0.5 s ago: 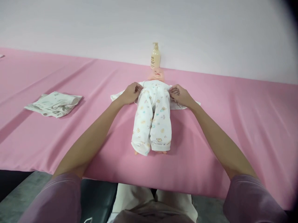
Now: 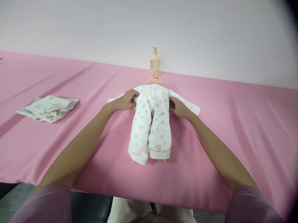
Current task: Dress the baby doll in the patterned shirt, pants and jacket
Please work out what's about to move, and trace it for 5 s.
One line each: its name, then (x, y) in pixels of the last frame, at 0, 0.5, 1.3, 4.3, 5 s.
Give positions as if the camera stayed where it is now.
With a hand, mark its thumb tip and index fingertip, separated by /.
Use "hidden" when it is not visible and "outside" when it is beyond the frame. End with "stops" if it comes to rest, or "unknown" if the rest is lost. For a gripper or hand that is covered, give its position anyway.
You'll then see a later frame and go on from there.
right hand: (166, 109)/(167, 105) (166, 106)/(165, 101) (166, 101)/(164, 97) (170, 97)/(169, 96) (168, 105)/(168, 103)

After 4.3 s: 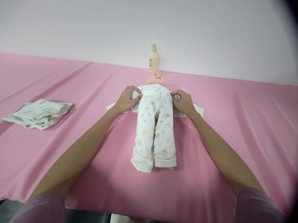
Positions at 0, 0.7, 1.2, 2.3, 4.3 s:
baby doll: (156, 90) (156, 90) (156, 90) (156, 90) (157, 76)
white patterned baby pants: (155, 126) (155, 125) (156, 124) (156, 123) (156, 119)
white patterned baby jacket: (178, 112) (178, 112) (178, 112) (178, 112) (185, 99)
left hand: (142, 95)/(140, 94) (135, 105)/(135, 103) (134, 158)/(134, 157) (160, 170)/(156, 164) unknown
right hand: (171, 98)/(171, 97) (170, 109)/(170, 106) (154, 164)/(155, 164) (175, 167)/(179, 161) (174, 84)/(180, 78)

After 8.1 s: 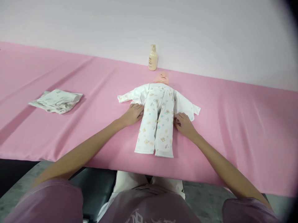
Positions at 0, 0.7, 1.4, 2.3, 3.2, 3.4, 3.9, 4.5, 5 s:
white patterned baby jacket: (142, 96) (142, 100) (160, 97) (159, 102) stops
left hand: (143, 115)/(143, 115) (134, 107)/(129, 108) (156, 115)/(156, 111) (167, 83)/(164, 78) (153, 114)/(152, 112) (150, 105)/(141, 107) (153, 111)/(153, 111) (154, 115)/(153, 116) (154, 109)/(145, 105)
right hand: (176, 122)/(173, 122) (188, 117)/(193, 118) (161, 118)/(162, 116) (167, 82)/(169, 86) (153, 83)/(158, 82) (150, 82)/(155, 84) (152, 85)/(156, 86) (154, 86)/(156, 85) (160, 82)/(160, 85)

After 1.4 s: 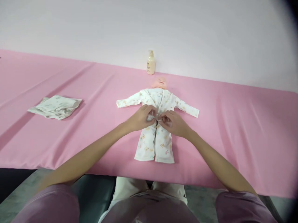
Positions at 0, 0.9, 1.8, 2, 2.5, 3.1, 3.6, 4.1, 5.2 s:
left hand: (155, 118)/(155, 115) (165, 87)/(162, 82) (153, 118)/(151, 116) (149, 109)/(141, 111) (152, 114)/(152, 115) (153, 119)/(153, 120) (153, 113)/(144, 110) (151, 118)/(153, 119) (141, 131)/(138, 128)
right hand: (160, 122)/(161, 120) (165, 86)/(167, 90) (152, 88)/(157, 86) (148, 87)/(154, 88) (151, 89)/(154, 90) (153, 91)/(155, 89) (158, 87)/(158, 89) (164, 88)/(162, 83) (173, 141)/(174, 137)

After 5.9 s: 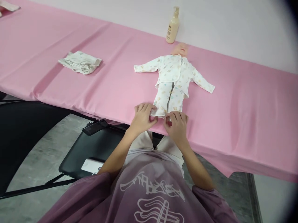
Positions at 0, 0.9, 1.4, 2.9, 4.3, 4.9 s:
left hand: (155, 119)/(156, 110) (149, 118)/(149, 113) (166, 120)/(166, 116) (173, 84)/(173, 78) (171, 71)/(173, 70) (175, 73)/(176, 73)
right hand: (167, 118)/(165, 118) (167, 120)/(165, 119) (181, 125)/(185, 122) (177, 88)/(180, 86) (175, 75)/(181, 75) (181, 74)/(181, 73)

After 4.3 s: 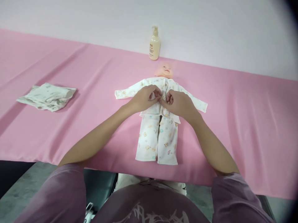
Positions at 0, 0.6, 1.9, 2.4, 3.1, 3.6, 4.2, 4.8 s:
left hand: (158, 98)/(160, 97) (163, 98)/(164, 98) (165, 99)/(163, 99) (163, 97)/(160, 100) (167, 96)/(163, 99) (160, 89)/(162, 84) (161, 88)/(162, 85) (166, 86)/(162, 89)
right hand: (163, 102)/(170, 102) (169, 101)/(170, 100) (166, 99)/(168, 98) (163, 100)/(167, 98) (162, 97)/(168, 99) (166, 88)/(167, 85) (164, 86)/(170, 87) (166, 87)/(169, 87)

